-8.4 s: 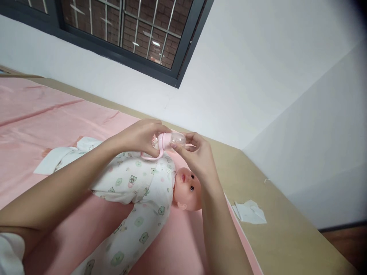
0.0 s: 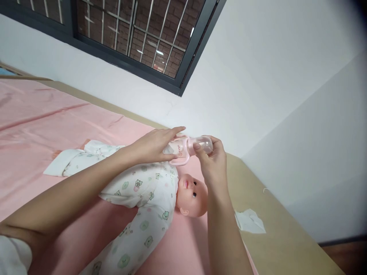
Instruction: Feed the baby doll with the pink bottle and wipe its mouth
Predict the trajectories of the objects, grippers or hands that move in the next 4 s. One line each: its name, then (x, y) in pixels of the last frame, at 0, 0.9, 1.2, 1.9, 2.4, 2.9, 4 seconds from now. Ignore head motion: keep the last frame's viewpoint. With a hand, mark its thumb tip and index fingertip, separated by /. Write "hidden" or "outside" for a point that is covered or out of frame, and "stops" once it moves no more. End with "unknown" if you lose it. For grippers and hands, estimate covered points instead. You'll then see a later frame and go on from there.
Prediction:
pink baby bottle: (181, 148) (173, 151) (173, 151) (174, 152) (170, 147) (148, 132) (133, 135)
clear bottle cap: (204, 145) (190, 147) (190, 147) (191, 149) (204, 143) (203, 169) (200, 170)
left hand: (177, 155)/(185, 128) (175, 157)/(176, 151) (176, 159)/(177, 152) (180, 164)/(179, 152) (173, 156)/(173, 146) (154, 142)/(152, 130) (132, 141)/(130, 130)
right hand: (195, 141)/(203, 139) (184, 146)/(186, 138) (184, 148)/(186, 139) (187, 147)/(188, 138) (206, 141)/(205, 134) (200, 166)/(205, 160) (203, 165)/(203, 165)

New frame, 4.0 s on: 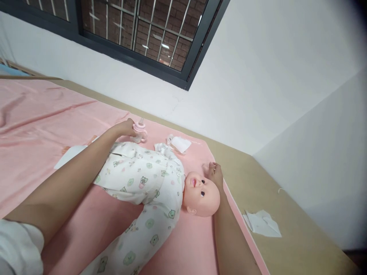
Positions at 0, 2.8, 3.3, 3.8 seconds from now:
left hand: (137, 137)/(136, 127) (213, 139)/(202, 151) (136, 132)/(131, 121) (144, 134)/(139, 127)

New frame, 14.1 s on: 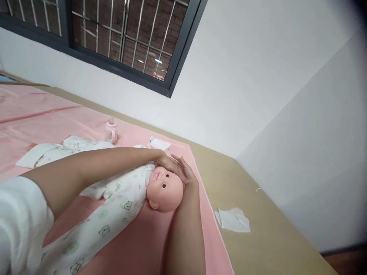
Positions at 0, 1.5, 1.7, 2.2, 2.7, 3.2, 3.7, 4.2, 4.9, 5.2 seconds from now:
baby doll in white pajamas: (118, 182) (101, 167) stops
white tissue: (161, 144) (163, 150) (166, 150) (146, 160) (142, 155) (149, 151) (138, 172) (143, 182) (142, 182) (144, 179)
right hand: (180, 155)/(171, 155) (169, 145)/(170, 142) (170, 145)/(172, 139) (156, 151)/(148, 140) (155, 146)/(155, 127) (157, 139)/(161, 121) (169, 140)/(171, 133) (165, 157)/(166, 153) (168, 156)/(166, 156) (165, 159)/(166, 157)

